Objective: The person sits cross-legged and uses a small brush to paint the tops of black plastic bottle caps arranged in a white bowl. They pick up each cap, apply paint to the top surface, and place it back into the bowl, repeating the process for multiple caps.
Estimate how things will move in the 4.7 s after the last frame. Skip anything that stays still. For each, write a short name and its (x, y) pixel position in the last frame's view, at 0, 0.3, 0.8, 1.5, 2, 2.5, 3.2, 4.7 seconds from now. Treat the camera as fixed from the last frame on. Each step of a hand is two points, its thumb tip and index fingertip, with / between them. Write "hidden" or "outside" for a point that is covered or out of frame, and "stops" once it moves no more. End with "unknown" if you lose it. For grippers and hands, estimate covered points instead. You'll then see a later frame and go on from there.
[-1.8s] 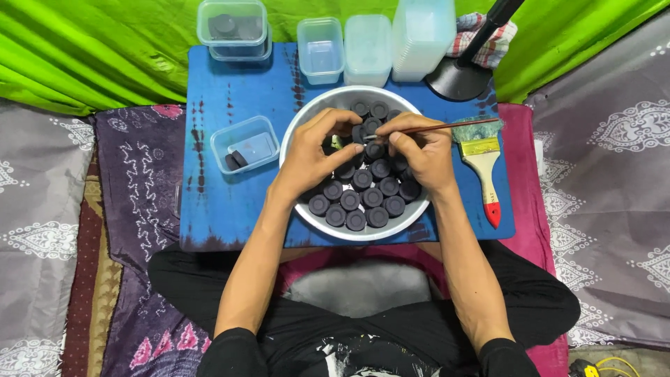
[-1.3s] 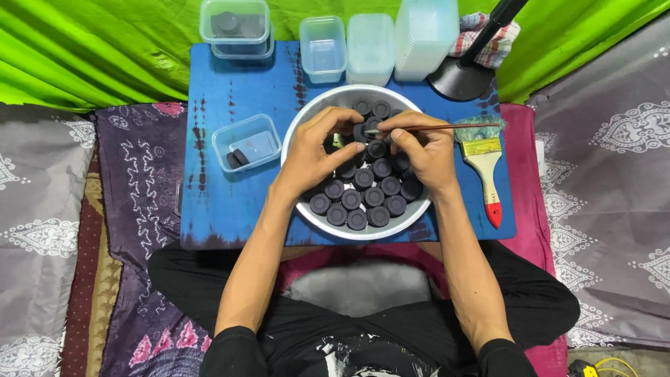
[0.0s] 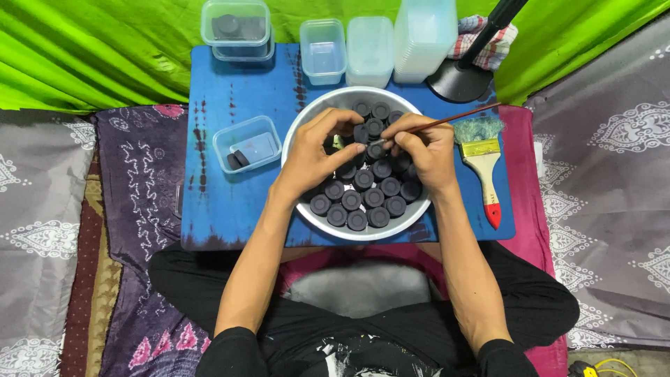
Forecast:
thin red-handled paintbrush: (439, 123) (435, 126) (436, 128) (437, 127) (439, 122) (439, 124) (434, 126) (452, 114)
right hand: (394, 132)/(385, 136) (392, 131)/(382, 133) (394, 131)/(383, 131) (392, 125)/(382, 124) (397, 129)/(386, 134) (399, 126)/(387, 125) (394, 125)/(381, 121) (414, 118)/(401, 121)

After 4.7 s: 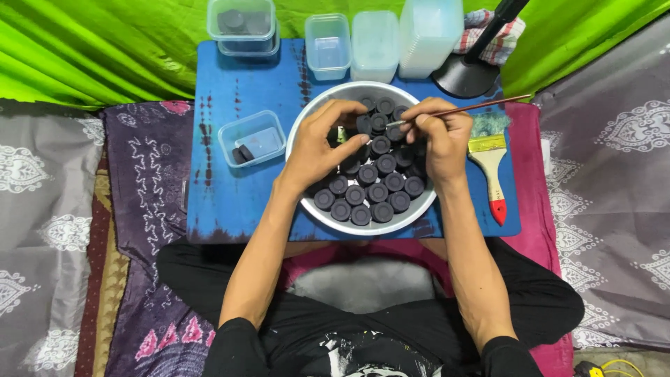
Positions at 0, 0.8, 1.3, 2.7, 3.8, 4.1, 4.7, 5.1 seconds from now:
black bottle cap: (364, 125) (263, 143) hidden hidden hidden hidden (260, 155) (260, 155)
left hand: (367, 136)/(365, 109) (261, 153)/(262, 140) (263, 149)/(261, 150) (242, 168)/(262, 150) (261, 176)/(264, 147) (295, 161)/(291, 135) (334, 157)/(338, 136) (336, 143)/(341, 121)

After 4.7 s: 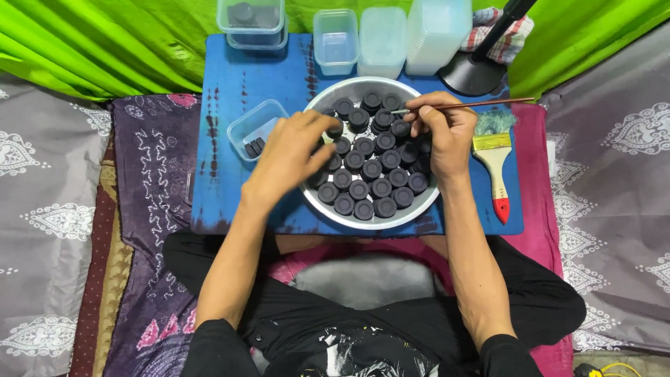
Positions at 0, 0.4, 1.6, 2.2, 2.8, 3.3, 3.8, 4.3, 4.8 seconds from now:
thin red-handled paintbrush: (463, 106) (463, 104) (452, 114) (457, 120) (443, 127) (440, 131) stops
black bottle cap: (334, 128) (335, 126) (373, 123) (380, 119) (380, 119) (378, 122) stops
left hand: (334, 150)/(339, 129) (337, 137)/(342, 114) (375, 142)/(376, 102) (371, 142)/(371, 112) (369, 139)/(372, 112) (371, 138)/(370, 112) (371, 135)/(369, 110) (369, 130)/(371, 108) (369, 133)/(371, 105)
right hand: (421, 107)/(409, 106) (422, 106)/(409, 106) (409, 116)/(399, 116) (410, 116)/(403, 111) (397, 120)/(388, 120) stops

